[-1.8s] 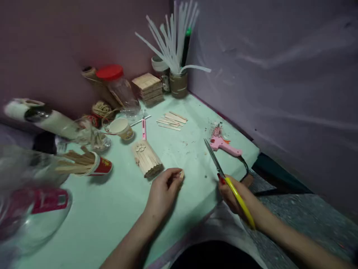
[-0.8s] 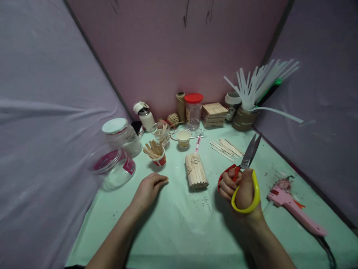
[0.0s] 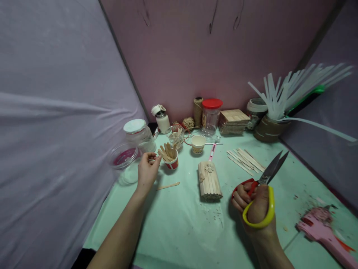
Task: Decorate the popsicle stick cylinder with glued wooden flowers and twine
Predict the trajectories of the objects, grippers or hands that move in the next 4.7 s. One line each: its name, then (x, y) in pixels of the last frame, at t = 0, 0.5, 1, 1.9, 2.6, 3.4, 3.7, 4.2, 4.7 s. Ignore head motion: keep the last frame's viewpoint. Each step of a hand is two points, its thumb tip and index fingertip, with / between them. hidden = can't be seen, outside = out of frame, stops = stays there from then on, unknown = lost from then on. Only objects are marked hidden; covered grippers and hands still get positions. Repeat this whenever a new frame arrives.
yellow and red scissors: (261, 185) (257, 185) (255, 185) (296, 235) outside outside stops
wooden popsicle stick: hidden hidden hidden (230, 236) (243, 236) (252, 241) (256, 245) (256, 250) (255, 249)
left hand: (161, 155)/(156, 155) (165, 145)/(166, 143) (165, 144)/(164, 144) (246, 205)/(238, 211) (255, 213)/(253, 212) (266, 231)/(254, 225) (268, 233)/(255, 229) (268, 238)/(258, 235) (267, 237)/(258, 235)
right hand: (261, 178)/(249, 195) (257, 179)/(245, 193) (257, 178)/(243, 191) (288, 233)/(270, 245) outside outside outside outside outside

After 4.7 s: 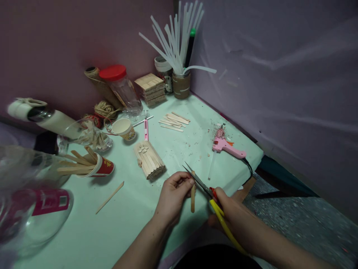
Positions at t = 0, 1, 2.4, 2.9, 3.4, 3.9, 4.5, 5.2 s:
yellow and red scissors: (211, 198) (216, 202) (226, 172) (218, 176) (217, 190) (213, 196) (211, 196) (210, 193)
wooden popsicle stick: (193, 193) (196, 203) (196, 185) (205, 198) (191, 188) (189, 188) (193, 192) (194, 192)
left hand: (197, 178)/(193, 180) (203, 182)/(197, 183) (188, 176)/(186, 172) (206, 200)/(211, 203) (193, 176)/(190, 175) (191, 173)/(190, 175) (195, 176)/(193, 178) (196, 178)/(194, 180)
right hand: (211, 219)/(214, 206) (206, 212)/(214, 216) (213, 187)/(222, 186) (207, 188)/(216, 186) (210, 206)/(213, 200) (207, 214)/(209, 203) (206, 213)/(212, 204) (207, 212)/(214, 202)

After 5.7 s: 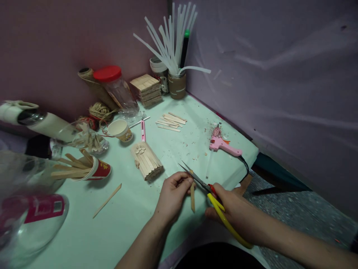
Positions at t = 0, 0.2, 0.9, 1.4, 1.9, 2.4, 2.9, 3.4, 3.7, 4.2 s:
yellow and red scissors: (209, 193) (209, 193) (212, 193) (215, 179) (202, 178) (200, 179) stops
wooden popsicle stick: (192, 192) (192, 194) (195, 197) (195, 193) (141, 196) (112, 197) (108, 202) stops
left hand: (195, 178)/(194, 180) (195, 178)/(195, 181) (200, 178)/(198, 180) (198, 179)/(195, 175) (137, 198)/(141, 192) (100, 195)/(107, 191) (56, 168)/(62, 162) (76, 160)/(86, 147) (78, 158)/(89, 153) (63, 155)/(72, 149)
right hand: (206, 210)/(214, 203) (205, 206)/(214, 203) (206, 202)/(217, 208) (205, 183)/(215, 194) (195, 181)/(201, 197) stops

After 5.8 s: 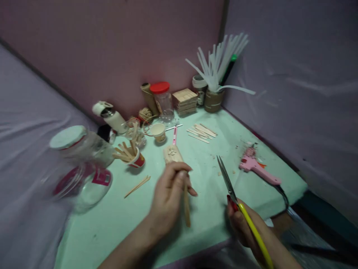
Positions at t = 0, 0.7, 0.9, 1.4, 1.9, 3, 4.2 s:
yellow and red scissors: (237, 203) (238, 213) (234, 214) (234, 216) (233, 215) (236, 218) (231, 209)
wooden popsicle stick: (186, 202) (211, 196) (211, 197) (215, 201) (215, 201) (214, 209) (211, 206)
left hand: (183, 170)/(188, 170) (219, 179)/(213, 177) (217, 178)/(212, 180) (223, 184)/(215, 184) (225, 186)/(217, 188) (229, 189)/(219, 191) (225, 187)/(218, 191)
right hand: (230, 206)/(228, 217) (228, 223)/(235, 224) (230, 231)/(236, 225) (229, 235)/(235, 224) (230, 236)/(235, 224) (226, 225)/(237, 233) (220, 211)/(231, 228)

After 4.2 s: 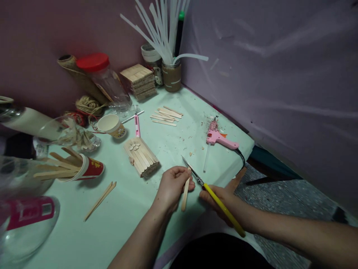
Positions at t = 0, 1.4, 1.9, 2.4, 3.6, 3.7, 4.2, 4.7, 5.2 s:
yellow and red scissors: (204, 185) (206, 184) (212, 175) (224, 158) (207, 185) (207, 185) (207, 185) (207, 185) (206, 188)
wooden popsicle stick: (186, 191) (184, 187) (185, 179) (191, 180) (188, 185) stops
left hand: (195, 168)/(191, 173) (188, 163)/(184, 168) (180, 163)/(177, 165) (184, 168)/(178, 166) (192, 170)/(186, 169) (193, 170)/(187, 170) (195, 171)/(188, 174) stops
right hand: (195, 192)/(207, 202) (195, 196)/(207, 199) (196, 193)/(208, 188) (206, 175)/(216, 172) (199, 200)/(210, 192) (199, 200)/(210, 192) (201, 204)/(208, 192) (201, 206)/(208, 192) (198, 204)/(208, 197)

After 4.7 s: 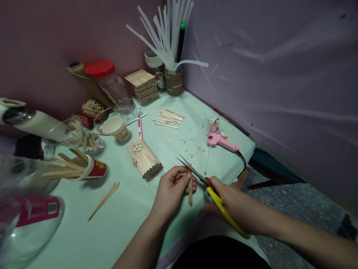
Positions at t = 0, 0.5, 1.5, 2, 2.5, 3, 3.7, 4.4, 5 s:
yellow and red scissors: (208, 187) (207, 189) (208, 186) (215, 179) (190, 158) (183, 153) (182, 157) stops
wooden popsicle stick: (190, 185) (190, 188) (193, 188) (190, 187) (147, 210) (100, 205) (99, 208) stops
left hand: (196, 173)/(191, 174) (196, 174)/(191, 175) (194, 175)/(196, 174) (196, 175)/(191, 171) (151, 197)/(150, 190) (96, 199)/(104, 192) (41, 170)/(49, 164) (31, 170)/(42, 170) (33, 168)/(41, 163)
right hand: (202, 208)/(209, 194) (200, 205)/(209, 199) (201, 195)/(209, 203) (207, 181)/(211, 195) (186, 154)/(187, 170) (175, 151)/(181, 165) (172, 154)/(181, 168) stops

